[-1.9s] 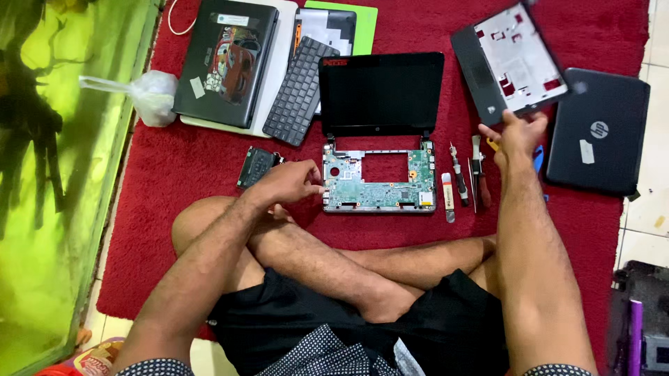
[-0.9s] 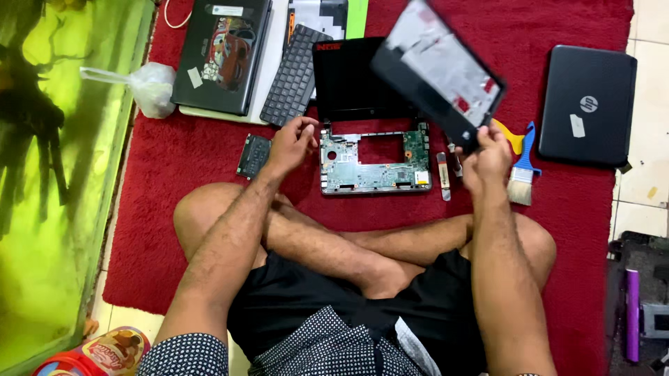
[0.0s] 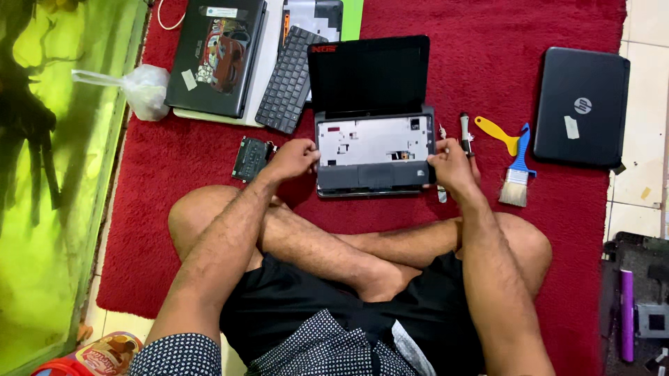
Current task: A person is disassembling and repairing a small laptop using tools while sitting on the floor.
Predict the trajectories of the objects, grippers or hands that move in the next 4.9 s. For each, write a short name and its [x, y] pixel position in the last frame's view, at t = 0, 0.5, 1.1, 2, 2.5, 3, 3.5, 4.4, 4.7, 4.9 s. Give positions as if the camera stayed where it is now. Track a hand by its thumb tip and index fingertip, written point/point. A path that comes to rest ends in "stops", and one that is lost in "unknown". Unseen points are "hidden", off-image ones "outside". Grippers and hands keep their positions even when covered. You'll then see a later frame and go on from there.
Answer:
laptop palm rest cover with silver plate: [374, 153] [372, 160] [371, 160] [371, 162] [370, 163] [367, 167] [373, 178] [375, 168] stops
small open black laptop: [371, 111] [371, 111] [371, 111] [369, 117] [369, 119] [371, 121] [379, 129] [371, 134] [369, 137] [367, 143]
left hand: [321, 154]/[319, 158] [322, 161]/[313, 167] [320, 161]/[312, 167] [319, 163]/[314, 170] [319, 165]/[315, 166] [317, 161]/[313, 153] [328, 145]/[324, 143] [324, 145]/[321, 139] [320, 143]/[317, 136] [319, 149]/[324, 132]
right hand: [430, 156]/[434, 146] [426, 167]/[432, 150] [426, 164]/[427, 135] [425, 162]/[424, 137] [423, 157]/[424, 144] [420, 165]/[423, 155] [428, 145]/[428, 141] [356, 200]/[355, 184] [362, 194]/[351, 188] [370, 186]/[357, 180]

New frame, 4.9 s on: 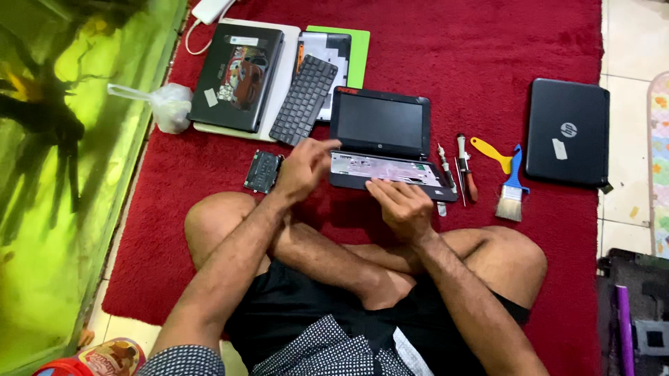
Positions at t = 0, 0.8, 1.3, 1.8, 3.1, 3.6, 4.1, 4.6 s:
laptop palm rest cover with silver plate: [387, 174] [387, 166] [387, 163] [388, 172] [370, 188] [372, 188] [373, 180] [375, 179]
left hand: [333, 158]/[337, 144] [344, 175]/[348, 171] [339, 167]/[342, 163] [338, 176]/[341, 171] [319, 185]/[326, 162] [325, 190]/[327, 172] [351, 232]/[351, 191] [345, 221]/[352, 189]
right hand: [380, 193]/[367, 187] [420, 183]/[414, 182] [437, 186]/[441, 178] [462, 170]/[442, 169] [426, 207]/[420, 184] [424, 189]/[424, 165] [422, 182]/[425, 159] [433, 185]/[435, 166]

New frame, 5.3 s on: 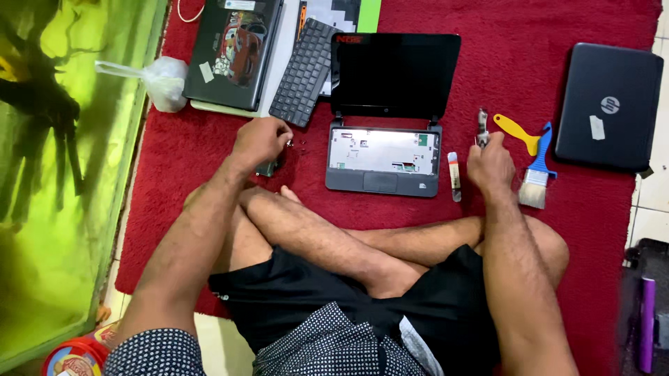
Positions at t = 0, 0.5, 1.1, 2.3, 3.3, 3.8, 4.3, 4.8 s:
black and silver screwdriver: [482, 138] [468, 132] [456, 123] [423, 170] [459, 166] [458, 169] [446, 172] [442, 174]
left hand: [291, 138]/[292, 135] [305, 156]/[303, 153] [334, 146]/[324, 145] [371, 170]/[374, 168] [374, 186]/[375, 164] [370, 185]/[372, 166] [368, 185]/[371, 167] [302, 143]/[301, 141]
right hand: [476, 150]/[486, 144] [460, 145]/[470, 137] [456, 143]/[460, 128] [411, 171]/[416, 163] [455, 164]/[467, 152] [453, 171]/[461, 161] [444, 171]/[447, 161] [443, 175]/[442, 158]

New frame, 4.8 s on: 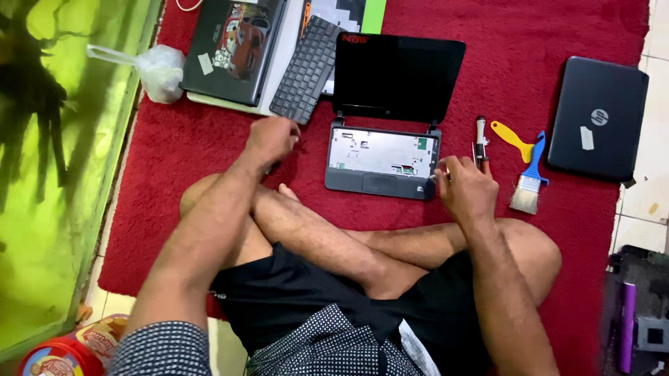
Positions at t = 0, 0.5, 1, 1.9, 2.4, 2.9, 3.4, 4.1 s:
black and silver screwdriver: [442, 175] [443, 174] [442, 176] [445, 172] [445, 170] [447, 172] [443, 173] [433, 163]
left hand: [300, 141]/[299, 138] [306, 147]/[305, 148] [307, 152]/[302, 147] [370, 168]/[367, 168] [372, 170]/[369, 173] [373, 173]/[368, 175] [372, 171]/[372, 172] [386, 173]/[389, 166]
right hand: [441, 177]/[441, 161] [443, 177]/[441, 155] [440, 174]/[441, 155] [443, 174]/[445, 154] [440, 171]/[443, 151] [442, 172]/[445, 149] [439, 177]/[441, 151] [429, 163]/[449, 152]

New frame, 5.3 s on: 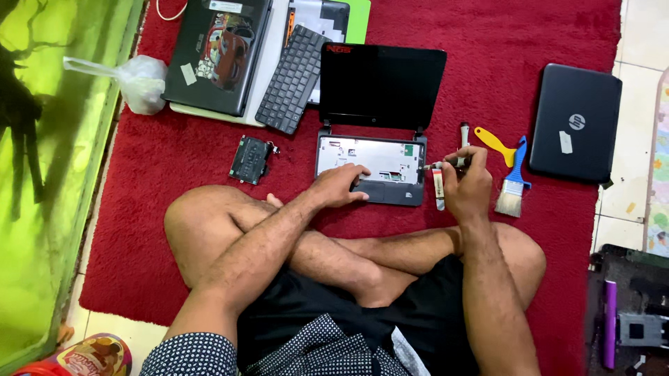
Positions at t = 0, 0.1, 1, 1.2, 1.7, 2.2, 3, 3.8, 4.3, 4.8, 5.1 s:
black and silver screwdriver: [445, 164] [445, 164] [439, 164] [436, 163] [430, 163] [425, 164] [433, 162] [435, 163] [433, 163] [435, 151] [418, 158]
left hand: [367, 199]/[369, 174] [366, 198]/[368, 174] [365, 197]/[367, 177] [366, 198]/[367, 178] [324, 153]/[328, 147] [290, 165]/[291, 162] [306, 162]/[297, 162] [364, 175]/[357, 180] [364, 178]/[356, 183] [362, 182]/[360, 180] [371, 173]/[372, 172]
right hand: [447, 164]/[461, 155] [445, 163]/[458, 155] [431, 164]/[444, 158] [429, 163]/[438, 156] [430, 162]/[435, 153] [430, 160]/[434, 146] [429, 160]/[433, 144] [430, 162]/[434, 141] [431, 162]/[431, 145] [428, 159]/[440, 127] [415, 160]/[439, 131]

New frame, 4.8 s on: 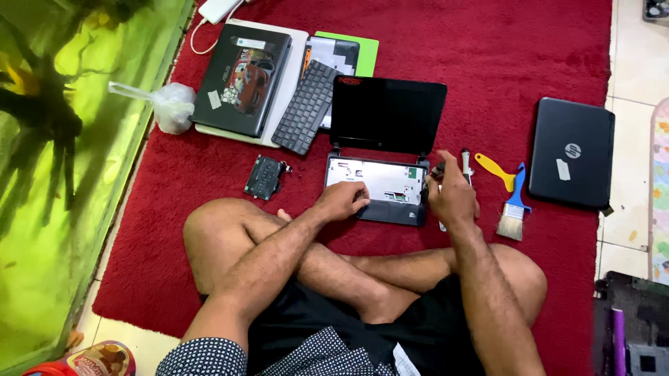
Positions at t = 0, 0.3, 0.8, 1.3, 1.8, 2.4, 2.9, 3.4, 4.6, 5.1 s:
black and silver screwdriver: [436, 174] [419, 179] [418, 184] [417, 184] [415, 186] [416, 186] [419, 183] [451, 158] [425, 159] [424, 157]
left hand: [367, 201]/[366, 199] [376, 193]/[376, 192] [378, 197]/[379, 192] [376, 196]/[377, 194] [376, 199]/[378, 197] [374, 201]/[376, 196] [374, 205]/[378, 191] [371, 212]/[374, 194] stops
right hand: [430, 182]/[440, 152] [416, 180]/[438, 155] [416, 185]/[440, 168] [415, 186]/[438, 169] [411, 187]/[430, 170] [412, 185]/[433, 170] [415, 182]/[437, 166] [448, 159]/[460, 144] [422, 161]/[430, 150] [416, 160]/[424, 151]

